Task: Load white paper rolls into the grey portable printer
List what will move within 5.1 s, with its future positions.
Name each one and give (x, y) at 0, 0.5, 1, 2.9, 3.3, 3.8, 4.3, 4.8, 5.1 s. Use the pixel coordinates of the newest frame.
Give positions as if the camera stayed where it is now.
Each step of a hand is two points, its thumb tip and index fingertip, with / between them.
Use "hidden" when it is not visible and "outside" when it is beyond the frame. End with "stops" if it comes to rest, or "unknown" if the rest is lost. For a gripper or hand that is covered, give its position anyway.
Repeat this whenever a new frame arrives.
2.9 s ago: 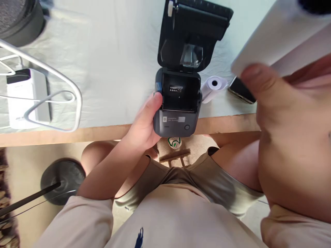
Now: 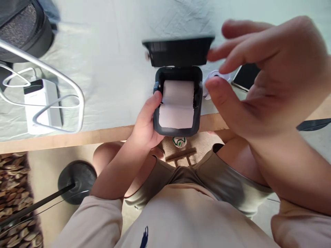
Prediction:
grey portable printer: (178, 101) (188, 105) (181, 100) (180, 101) (183, 103) (185, 103) stops
white paper roll with wide black core: (178, 100) (193, 110) (309, 11) (224, 57) stops
white paper roll with narrow core: (215, 80) (215, 80) (215, 80) (183, 102) (186, 108) (184, 126) (182, 122) (189, 106) (189, 101)
left hand: (152, 86)/(175, 87) (182, 93)/(183, 92) (168, 84)/(174, 91) (182, 102)/(174, 91) (185, 115)/(175, 89) (182, 112)/(175, 82) (156, 80)/(178, 90) (161, 82)/(177, 92) (176, 89)/(182, 94)
right hand: (207, 71)/(198, 82) (192, 103)/(191, 93) (297, 25)/(281, 12) (186, 119)/(180, 104) (198, 96)/(194, 50) (190, 103)/(185, 68) (189, 106)/(181, 74) (215, 75)/(226, 56) (206, 89)/(212, 88)

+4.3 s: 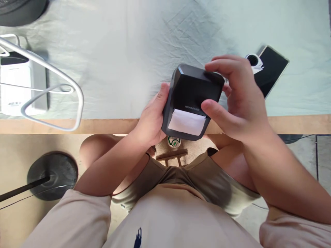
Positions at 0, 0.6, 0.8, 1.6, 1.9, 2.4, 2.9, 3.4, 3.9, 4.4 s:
white paper roll with wide black core: (253, 63) (253, 63) (253, 63) (253, 63) (253, 63) (244, 65) hidden (203, 89) (200, 105) (189, 127)
white paper roll with narrow core: (187, 122) (196, 107) (198, 102) (214, 91) (221, 87) (224, 87) stops
left hand: (168, 75)/(187, 89) (172, 79)/(186, 91) (188, 88)/(191, 94) (180, 80)/(185, 89) (176, 81)/(185, 88) (176, 84)/(185, 85) (182, 86)/(186, 86) (180, 84)/(184, 88) (195, 117)/(186, 90) (159, 65)/(190, 90)
right hand: (198, 107)/(196, 73) (236, 80)/(244, 64) (218, 93)/(225, 92) unknown

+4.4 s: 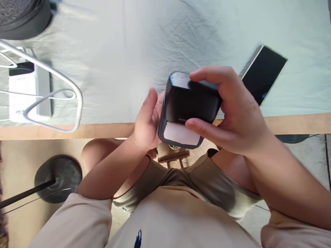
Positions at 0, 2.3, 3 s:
white paper roll with wide black core: (181, 132) (200, 113) hidden
left hand: (153, 71)/(186, 93) (181, 92)/(191, 100) (167, 87)/(185, 95)
right hand: (183, 123)/(182, 84) (214, 93)/(215, 97) unknown

